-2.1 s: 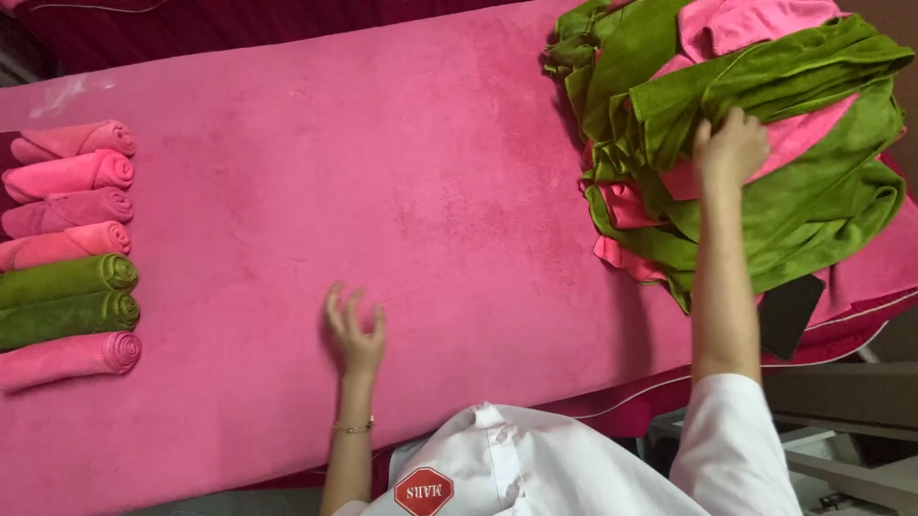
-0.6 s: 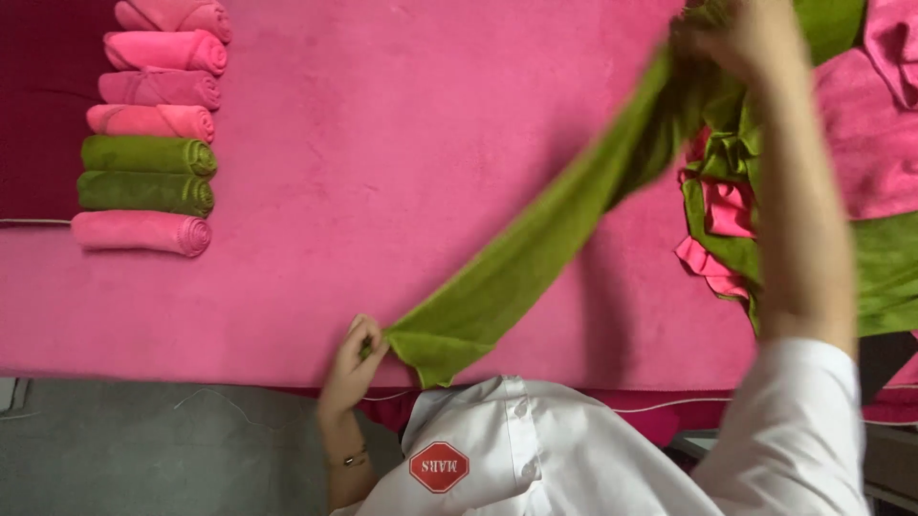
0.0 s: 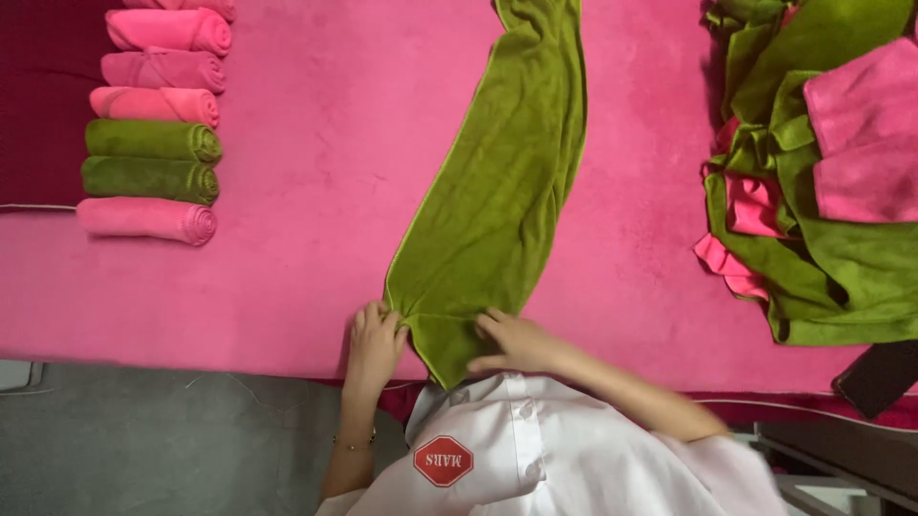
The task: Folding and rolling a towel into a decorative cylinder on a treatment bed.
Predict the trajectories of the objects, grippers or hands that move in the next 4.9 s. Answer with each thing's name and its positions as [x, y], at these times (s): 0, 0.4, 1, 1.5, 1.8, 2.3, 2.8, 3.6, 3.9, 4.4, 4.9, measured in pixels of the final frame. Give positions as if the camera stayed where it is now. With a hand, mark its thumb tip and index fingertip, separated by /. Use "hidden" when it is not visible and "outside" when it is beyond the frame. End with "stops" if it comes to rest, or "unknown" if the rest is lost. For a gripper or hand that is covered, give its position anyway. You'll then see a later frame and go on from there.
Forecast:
green towel: [502, 172] [512, 165] [531, 215] [525, 191] [524, 166] [531, 160] [526, 163] [554, 352] [588, 25] [532, 36] [525, 80]
left hand: [405, 329]/[398, 324] [411, 322]/[421, 310] [409, 373]/[425, 368] [440, 332]/[443, 326] [450, 211]/[448, 205] [454, 206]/[448, 208] [474, 216]/[469, 210] [387, 310]/[394, 309] outside [424, 162]/[428, 156] [424, 250]/[430, 244]
right hand: [469, 375]/[478, 335] [524, 312]/[516, 293] [705, 394]/[680, 407] [660, 329]/[656, 326] [599, 200]/[608, 192] [616, 187]/[628, 187] [580, 187]/[593, 182] [785, 320]/[806, 320] outside [668, 132]/[664, 133] [630, 247]/[628, 250]

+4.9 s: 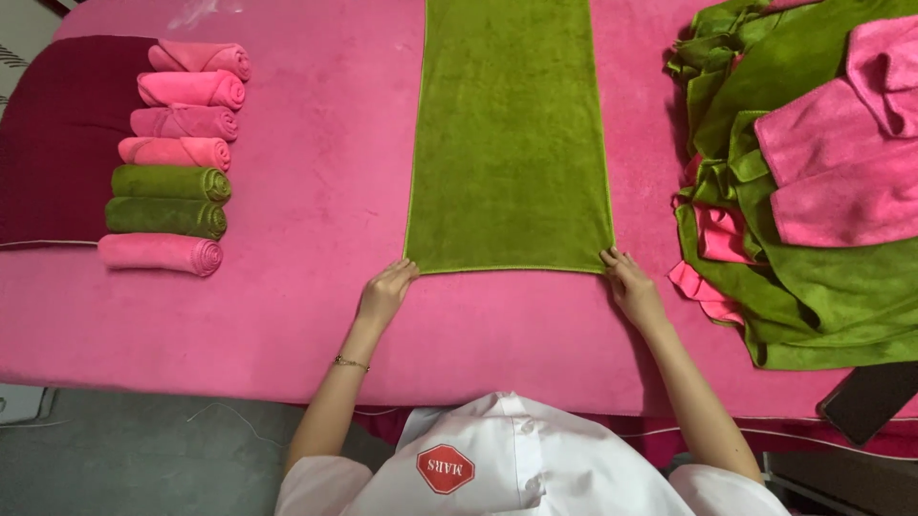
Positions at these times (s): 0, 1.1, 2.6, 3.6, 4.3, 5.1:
green towel: [509, 122] [506, 177] [510, 186] [510, 186] [518, 187] [519, 174]
left hand: [414, 276]/[420, 270] [408, 357]/[416, 352] [395, 238]/[387, 220] [473, 130]/[457, 103] [425, 95]/[413, 98] [471, 88]/[451, 72]
right hand: [609, 271]/[607, 273] [609, 351]/[608, 353] [598, 240]/[623, 217] [602, 241]/[621, 216] [538, 150]/[547, 130] [549, 87]/[563, 63]

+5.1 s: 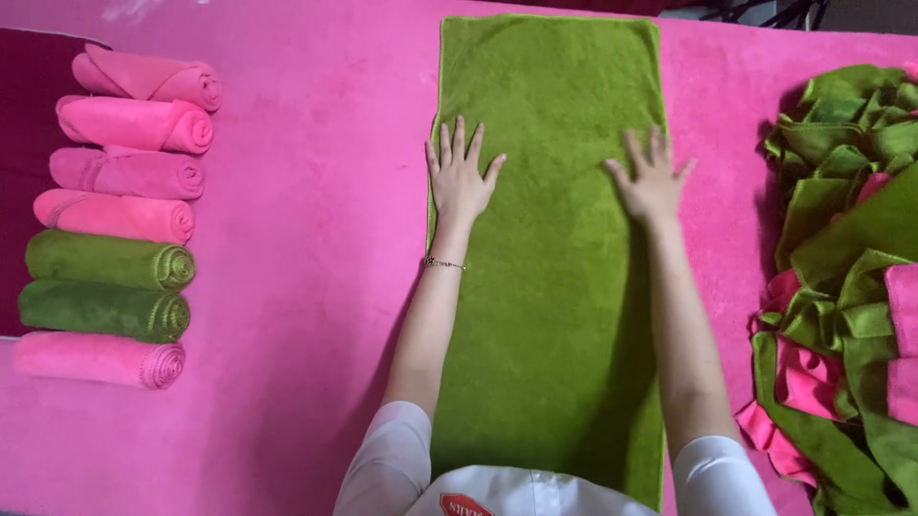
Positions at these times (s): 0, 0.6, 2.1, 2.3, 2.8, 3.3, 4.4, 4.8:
left hand: [506, 154]/[481, 125] [507, 154]/[480, 120] [505, 89]/[486, 57] [476, 86]/[456, 55] [431, 163]/[413, 136] [456, 207]/[440, 179] [520, 370]/[514, 335] [431, 393]/[395, 366]
right hand: [604, 161]/[624, 129] [572, 127]/[580, 90] [607, 64]/[622, 30] [655, 67]/[677, 44] [683, 169]/[706, 148] [618, 231]/[641, 201] [535, 374]/[545, 338] [628, 406]/[667, 376]

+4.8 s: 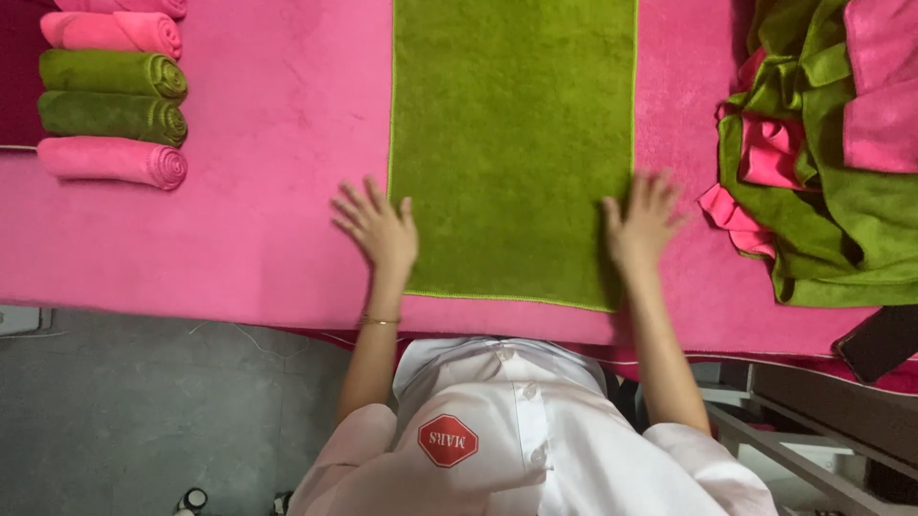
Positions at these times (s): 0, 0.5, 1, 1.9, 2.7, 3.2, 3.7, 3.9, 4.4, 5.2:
green towel: [514, 107] [514, 107] [514, 107] [514, 107] [526, 125] [528, 102] [523, 43] [521, 27] [513, 24] [499, 49]
left hand: [415, 202]/[380, 174] [486, 273]/[447, 218] [480, 244]/[462, 209] [503, 243]/[488, 204] [400, 306]/[398, 282] [391, 308]/[388, 293] [383, 299]/[381, 303] [383, 298]/[381, 307] [383, 299]/[379, 311] [414, 119]/[409, 93]
right hand: [598, 201]/[635, 167] [525, 279]/[550, 218] [519, 245]/[516, 210] [507, 246]/[519, 211] [618, 320]/[618, 305] [635, 247]/[634, 240] [431, 53]/[436, 50] [410, 56]/[416, 56] [403, 61]/[412, 59] [395, 156]/[397, 112]

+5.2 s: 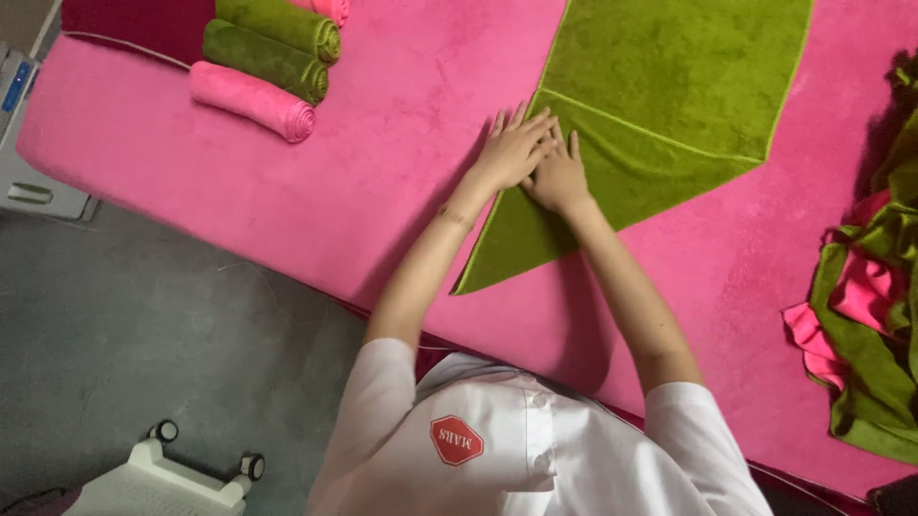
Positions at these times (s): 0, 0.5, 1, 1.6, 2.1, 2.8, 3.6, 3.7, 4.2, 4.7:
left hand: [549, 144]/[549, 119] [551, 140]/[544, 106] [549, 138]/[545, 106] [551, 139]/[547, 106] [544, 135]/[545, 103] [546, 134]/[546, 102] [546, 131]/[546, 100] [545, 129]/[546, 100] [552, 111]/[552, 90] [526, 229]/[522, 218]
right hand: [511, 171]/[526, 131] [460, 258]/[482, 207] [463, 291]/[469, 296] [707, 170]/[735, 144] [507, 212]/[526, 164] [489, 245]/[491, 228] [557, 191]/[571, 151] [610, 174]/[630, 138] [716, 151]/[746, 126] [737, 169]/[746, 150]

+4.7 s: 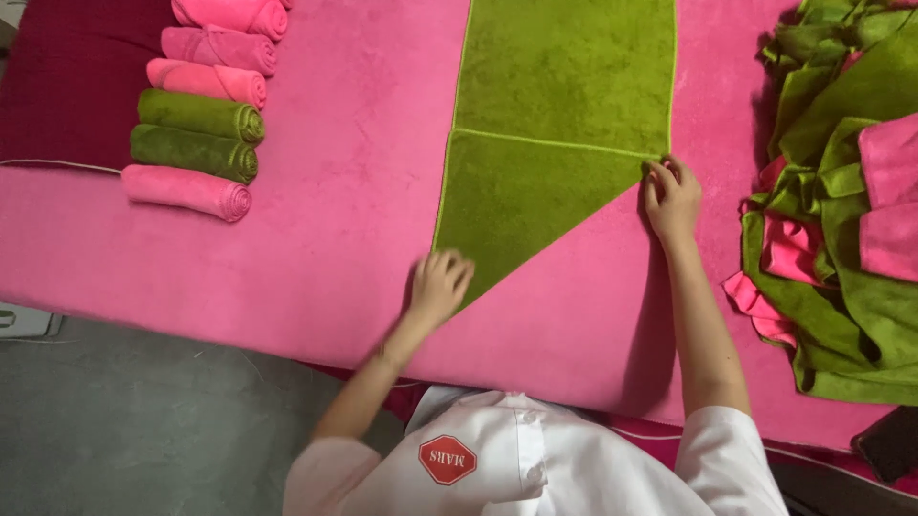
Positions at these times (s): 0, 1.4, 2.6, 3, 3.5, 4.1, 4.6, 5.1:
green towel: [559, 122] [575, 135] [544, 173] [538, 177] stops
left hand: [468, 268]/[463, 258] [423, 344]/[422, 340] [306, 356]/[303, 358] [315, 362]/[296, 351] [419, 293]/[393, 265] [459, 267]/[439, 235] [484, 259]/[464, 226] [598, 300]/[592, 252]
right hand: [648, 175]/[650, 157] [667, 173]/[663, 174] [620, 253]/[617, 252] [582, 277]/[583, 257] [455, 289]/[458, 251] [532, 242]/[539, 209] [619, 166]/[632, 132] [516, 160]/[512, 125]

